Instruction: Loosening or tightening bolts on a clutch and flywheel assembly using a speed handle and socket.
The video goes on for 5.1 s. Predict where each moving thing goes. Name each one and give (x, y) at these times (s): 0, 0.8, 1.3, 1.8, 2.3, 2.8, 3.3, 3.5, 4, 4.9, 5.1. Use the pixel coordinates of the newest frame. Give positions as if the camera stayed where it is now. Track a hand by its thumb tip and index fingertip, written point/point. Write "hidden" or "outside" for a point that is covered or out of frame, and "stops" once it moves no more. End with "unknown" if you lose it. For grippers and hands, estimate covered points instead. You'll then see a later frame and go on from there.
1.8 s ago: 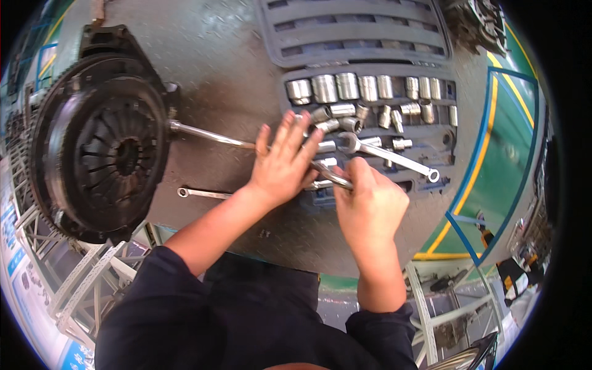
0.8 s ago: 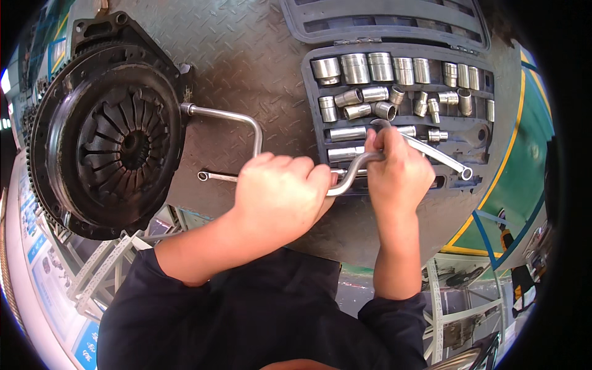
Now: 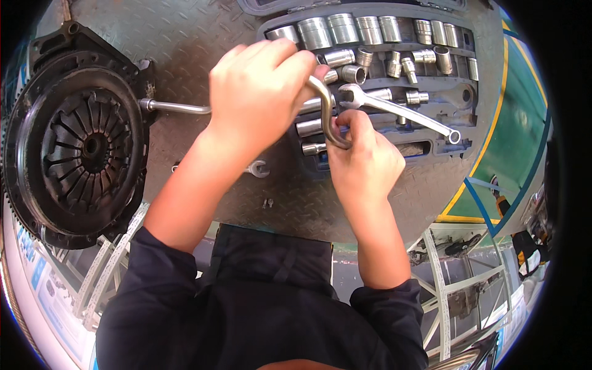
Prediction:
chrome speed handle with socket: (273, 79) (276, 69) (269, 115) (284, 75) (271, 146) (290, 96) (285, 86) (272, 104) (258, 148) (258, 106) (263, 96)
left hand: (325, 74)/(296, 76) (326, 54)/(322, 44) (315, 115)/(300, 110) (324, 77)/(313, 64) (303, 161)/(299, 131) (328, 143)/(329, 73) (252, 90)/(233, 87) (249, 92)/(231, 96) (288, 162)/(277, 133) (256, 105)/(252, 102) (252, 98)/(247, 98)
right hand: (341, 128)/(347, 123) (340, 136)/(343, 127) (348, 102)/(349, 93) (342, 151)/(348, 133) (355, 94)/(358, 86) (341, 142)/(343, 127) (333, 152)/(335, 141) (331, 135)/(337, 112) (333, 113)/(325, 87) (343, 118)/(357, 115) (338, 129)/(350, 123)

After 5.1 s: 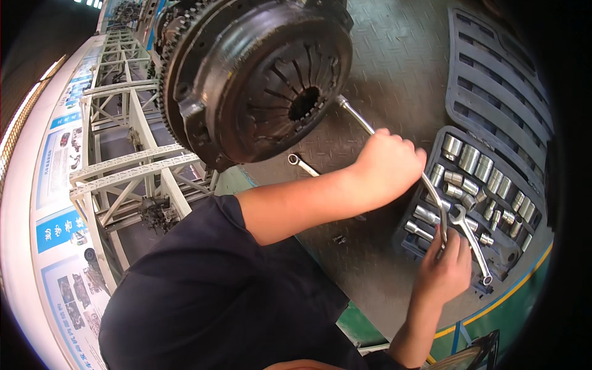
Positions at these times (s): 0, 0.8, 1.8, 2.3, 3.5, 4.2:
chrome speed handle with socket: (416, 171) (411, 194) (410, 218) (442, 175) (409, 224) (450, 169)
left hand: (407, 165)/(404, 162) (391, 187)/(381, 143) (408, 149)/(394, 166) (381, 116)/(365, 137) (407, 143)/(415, 154) (405, 111)/(400, 128)
right hand: (441, 227)/(451, 230) (445, 238)/(453, 225) (459, 247)/(469, 235) (433, 265)/(447, 249) (461, 243)/(470, 231) (433, 257)/(446, 246)

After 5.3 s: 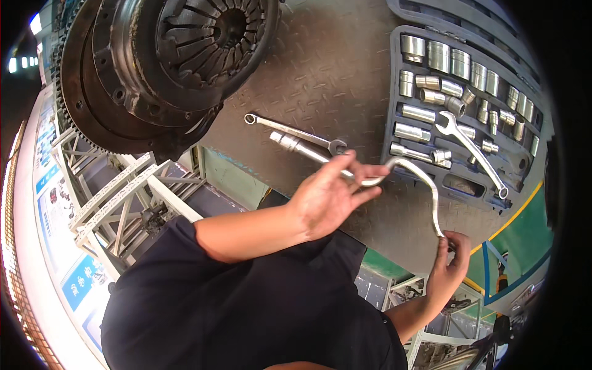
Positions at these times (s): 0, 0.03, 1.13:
chrome speed handle with socket: (379, 174) (378, 171) (324, 176)
left hand: (350, 150)/(352, 182) (342, 151)/(343, 182) (301, 163)/(305, 173)
right hand: (443, 236)/(448, 233) (441, 235)/(446, 232) (336, 117)/(345, 111)

